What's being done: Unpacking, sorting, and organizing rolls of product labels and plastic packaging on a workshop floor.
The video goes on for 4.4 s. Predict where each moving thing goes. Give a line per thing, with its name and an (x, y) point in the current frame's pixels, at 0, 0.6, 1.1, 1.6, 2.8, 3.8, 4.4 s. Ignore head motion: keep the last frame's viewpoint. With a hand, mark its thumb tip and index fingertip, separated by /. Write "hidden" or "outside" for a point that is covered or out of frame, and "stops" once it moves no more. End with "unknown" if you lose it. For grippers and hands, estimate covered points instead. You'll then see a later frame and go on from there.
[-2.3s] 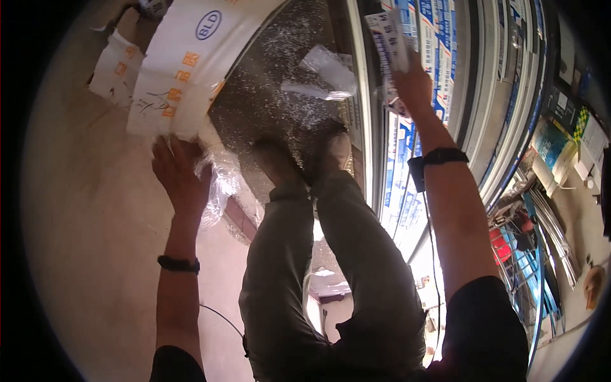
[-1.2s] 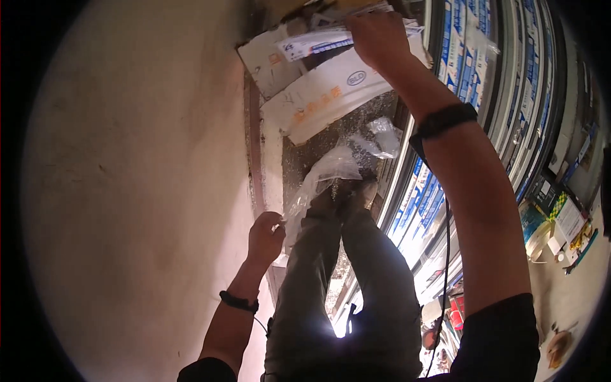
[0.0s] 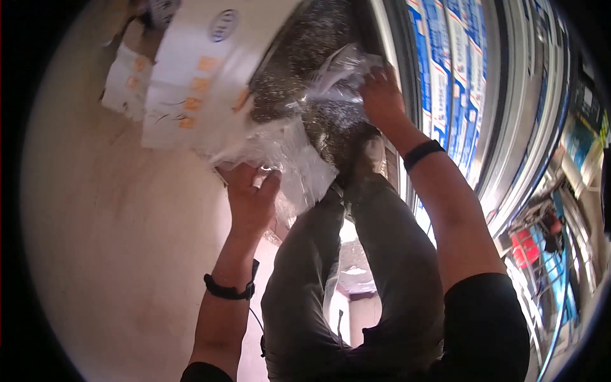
white and orange cardboard box: (196, 67) (196, 67) (196, 67) (196, 67) (266, 37) (330, 90) (330, 90)
large clear plastic wrap: (282, 162) (480, 200) (552, 133) stops
printed white label sheet: hidden (385, 50) (351, 54) outside hidden hidden hidden
long clear plastic wrap: hidden hidden hidden hidden (362, 244) (345, 238) (330, 230)
left hand: (278, 177)/(274, 172) (387, 216)/(390, 192) (330, 58)/(332, 37) (149, 6)/outside (216, 48)/(222, 14) (467, 212)/(491, 193) (418, 165)/(426, 154)
right hand: (368, 95)/(364, 86) (510, 202)/(511, 197) (413, 239)/(420, 226) (437, 225)/(434, 220) (371, 262)/(373, 256) (344, 245)/(356, 245) (333, 227)/(335, 226)

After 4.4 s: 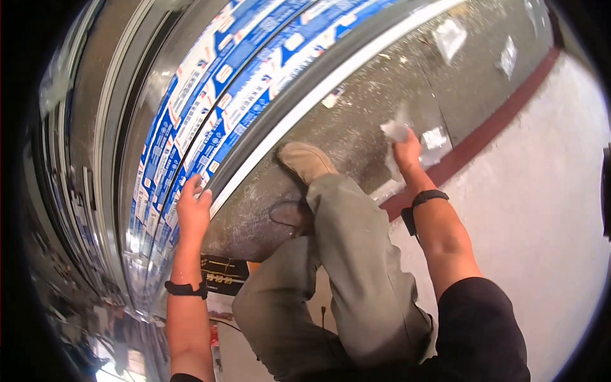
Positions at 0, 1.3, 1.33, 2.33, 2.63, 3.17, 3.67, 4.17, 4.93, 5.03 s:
long clear plastic wrap: (397, 143) (455, 92) (457, 93) (482, 62) (484, 53) hidden hidden hidden hidden hidden
small clear plastic bag: (449, 38) (463, 35) (465, 37) hidden hidden hidden hidden hidden hidden hidden
shiny clear plastic bag: (507, 57) (507, 57) (507, 57) (493, 53) (498, 42) hidden hidden hidden hidden hidden
left hand: (207, 196)/(198, 180) (279, 195)/(267, 170) (280, 196)/(267, 169) (397, 98)/(362, 89) (433, 72)/(393, 60) (545, 227)/(497, 194) (553, 280)/(530, 268) (576, 287)/(559, 281) unknown
right hand: (392, 140)/(396, 130) (481, 85)/(472, 68) (482, 78)/(472, 63) (492, 59)/(493, 62) (499, 57)/(497, 58) unknown

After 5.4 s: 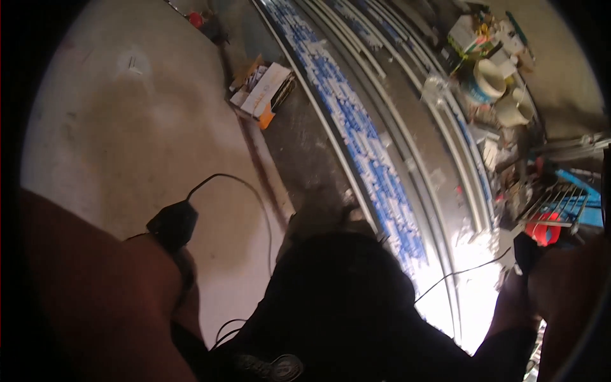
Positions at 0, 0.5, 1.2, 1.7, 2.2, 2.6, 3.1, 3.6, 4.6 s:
white and orange cardboard box: (262, 92) (262, 92) (262, 92) (262, 92) (262, 92) (262, 92) (262, 92) (261, 93) (230, 44)

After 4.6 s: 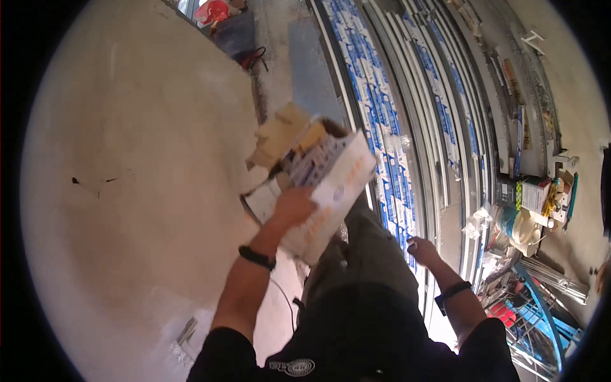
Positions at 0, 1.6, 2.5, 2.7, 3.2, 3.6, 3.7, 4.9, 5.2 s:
white and orange cardboard box: (310, 181) outside outside outside outside outside outside outside outside
left hand: (316, 206)/(312, 198) outside outside outside outside outside outside outside outside
right hand: (410, 248)/(409, 241) (365, 6)/(367, 6) outside outside outside outside outside outside outside

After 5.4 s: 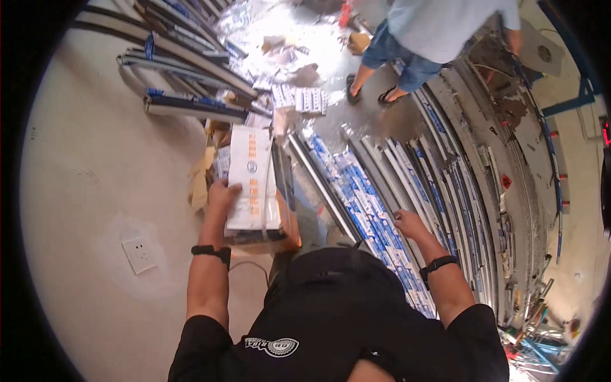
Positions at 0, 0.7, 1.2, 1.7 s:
white and orange cardboard box: (246, 183) (234, 173) (231, 160) (262, 202)
left hand: (238, 186)/(235, 182) (241, 174)/(237, 171) (236, 168)/(233, 168) (277, 217)/(272, 219)
right hand: (396, 223)/(396, 215) (352, 145)/(347, 134) (290, 105)/(283, 104) (280, 81)/(275, 86)

